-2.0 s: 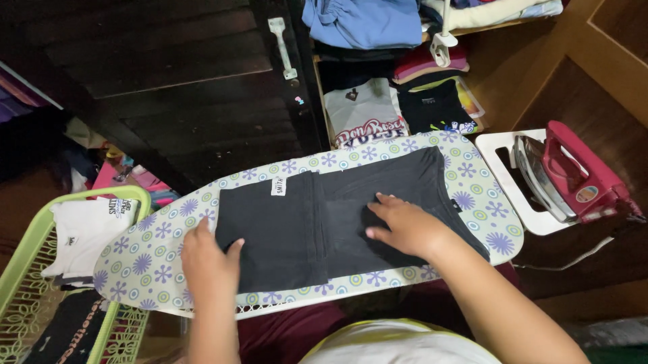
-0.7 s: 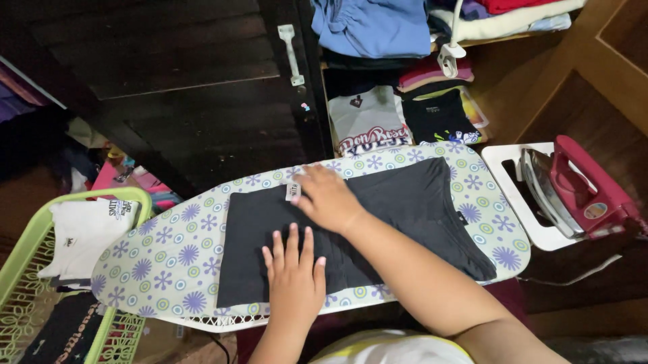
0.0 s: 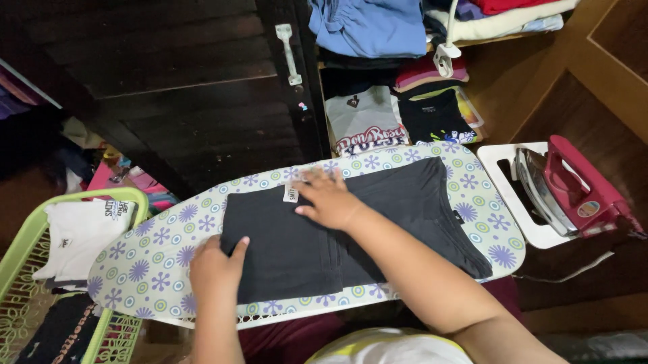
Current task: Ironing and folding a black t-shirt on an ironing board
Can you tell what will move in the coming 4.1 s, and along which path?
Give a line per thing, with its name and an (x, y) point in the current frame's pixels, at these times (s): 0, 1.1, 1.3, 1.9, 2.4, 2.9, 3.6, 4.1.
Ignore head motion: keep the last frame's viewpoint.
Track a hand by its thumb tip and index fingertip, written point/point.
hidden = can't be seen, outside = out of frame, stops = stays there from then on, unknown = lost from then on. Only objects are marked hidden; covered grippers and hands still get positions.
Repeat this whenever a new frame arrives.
black t-shirt: (346, 230) (375, 226) (384, 227) (385, 226) (380, 228) (377, 225) (376, 227) (413, 225)
left hand: (247, 239)/(221, 238) (403, 184)/(392, 169) (385, 219)/(378, 192) (364, 202)/(348, 182) (375, 214)/(356, 186) (444, 275)/(427, 230) (443, 257)/(450, 249) (413, 256)/(433, 229)
right hand: (295, 210)/(290, 185) (428, 174)/(389, 180) (405, 194)/(395, 193) (431, 209)/(439, 176) (397, 227)/(395, 204) (456, 208)/(445, 220) (459, 213)/(442, 218) (449, 211)/(448, 179)

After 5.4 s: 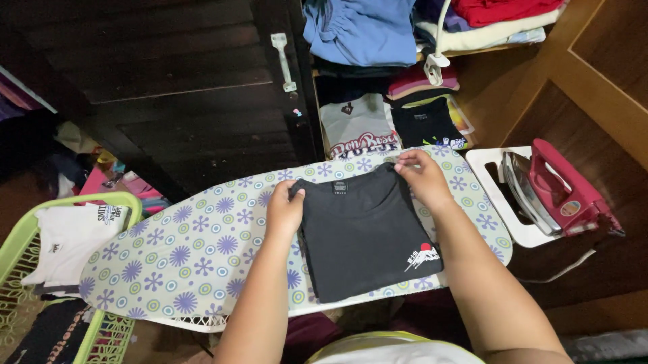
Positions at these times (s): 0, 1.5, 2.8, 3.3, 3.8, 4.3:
black t-shirt: (364, 231) (359, 227) (364, 229) (363, 224) (421, 240) (466, 166)
left hand: (301, 189)/(297, 181) (348, 300)/(353, 259) (333, 302)/(343, 276) (363, 279)/(392, 247) (417, 286)/(450, 247) (413, 276)/(406, 232)
right hand: (398, 167)/(401, 157) (381, 292)/(364, 247) (490, 216)/(501, 181) (446, 274)/(437, 283) (414, 226)/(387, 221) (480, 168)/(476, 143)

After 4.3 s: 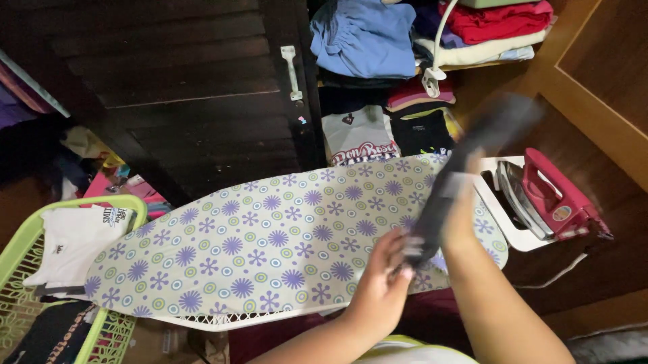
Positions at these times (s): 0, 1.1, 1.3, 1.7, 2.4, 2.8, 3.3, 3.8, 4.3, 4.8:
black t-shirt: (461, 170) (382, 230) (383, 230) (379, 227) (383, 228) (376, 226) stops
red clothes iron: (547, 196) (547, 196) (547, 196) (547, 196) (547, 196) (547, 196) (541, 195) (402, 235) (400, 236) (409, 243)
left hand: (411, 273)/(404, 231) (334, 213)/(319, 217) (337, 201)/(318, 204) (327, 192)/(314, 194) (331, 194)/(315, 176) (360, 250)/(349, 222) (356, 274)/(336, 228) stops
right hand: (473, 173)/(469, 151) (424, 230)/(442, 230) (415, 191)/(425, 192) (406, 181)/(414, 174) (408, 183)/(417, 162) (442, 207)/(446, 174) (552, 187)/(577, 206) (427, 239)/(446, 232) (384, 206)/(406, 210) (397, 238)/(417, 224)

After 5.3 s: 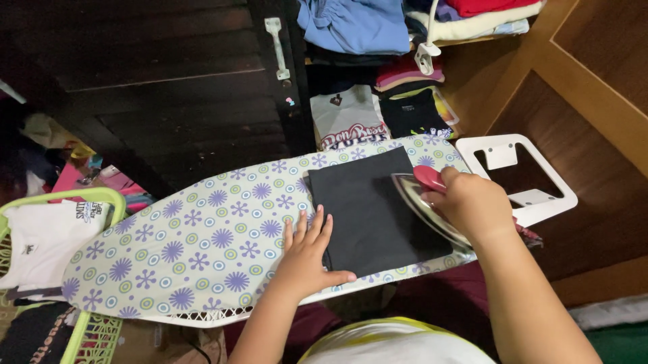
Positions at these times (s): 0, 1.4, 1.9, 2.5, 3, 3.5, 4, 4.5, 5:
red clothes iron: (437, 207) (412, 245) (394, 250) (381, 245) (371, 244) (364, 230) (357, 193) (355, 185) (386, 176)
left hand: (355, 277)/(331, 216) (329, 243)/(324, 215) (315, 238)/(317, 220) (343, 291)/(344, 285) (345, 280)/(341, 286) (338, 286)/(345, 279) (342, 285)/(346, 278) stops
right hand: (425, 197)/(452, 190) (384, 259)/(384, 234) (359, 270)/(360, 246) (356, 260)/(363, 238) (361, 249)/(372, 225) (344, 239)/(367, 215) (339, 196)/(361, 177) (335, 185)/(355, 167) (364, 163)/(387, 161)

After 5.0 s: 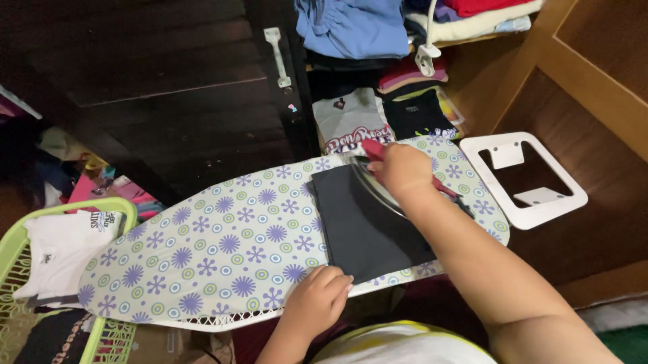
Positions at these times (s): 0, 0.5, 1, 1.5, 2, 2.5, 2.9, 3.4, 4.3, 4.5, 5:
red clothes iron: (390, 178) (442, 164) (390, 213) (396, 200) (419, 198) (411, 228) (409, 247) (410, 246) (430, 237) (451, 228) (437, 237)
left hand: (349, 285)/(352, 281) (350, 288)/(350, 281) (348, 276)/(344, 247) (348, 276)/(345, 248) (349, 275)/(345, 247) (346, 273)/(341, 243) stops
right hand: (368, 166)/(391, 163) (422, 150)/(447, 151) (368, 202)/(392, 196) (373, 192)/(396, 184) (392, 193)/(419, 187) (395, 230)/(425, 214) (380, 247)/(408, 230) (384, 260)/(392, 249) (404, 249)/(418, 243) (427, 237)/(435, 227) (410, 251)/(419, 234)

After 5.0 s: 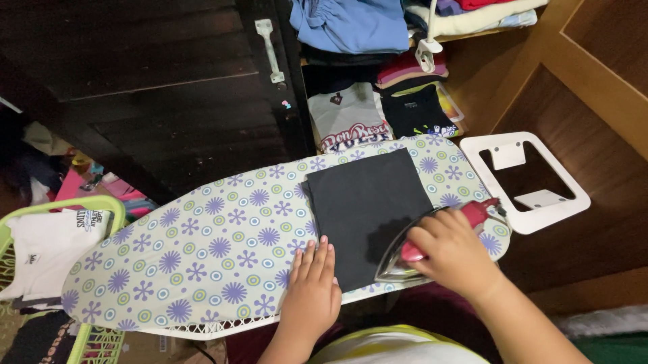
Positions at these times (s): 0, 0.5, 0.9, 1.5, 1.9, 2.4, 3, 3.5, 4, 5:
red clothes iron: (433, 243) (404, 252) (407, 255) (395, 248) (390, 229) (421, 209) (379, 213) (429, 174) (410, 202) (365, 196)
right hand: (406, 257)/(415, 240) (387, 274)/(379, 241) (412, 252)/(435, 226) (403, 249)/(415, 232) (398, 226)/(420, 229) (431, 206)/(446, 193) (381, 209)/(393, 196) (436, 163)/(449, 157) (419, 194)/(432, 183) (372, 189)/(380, 174)

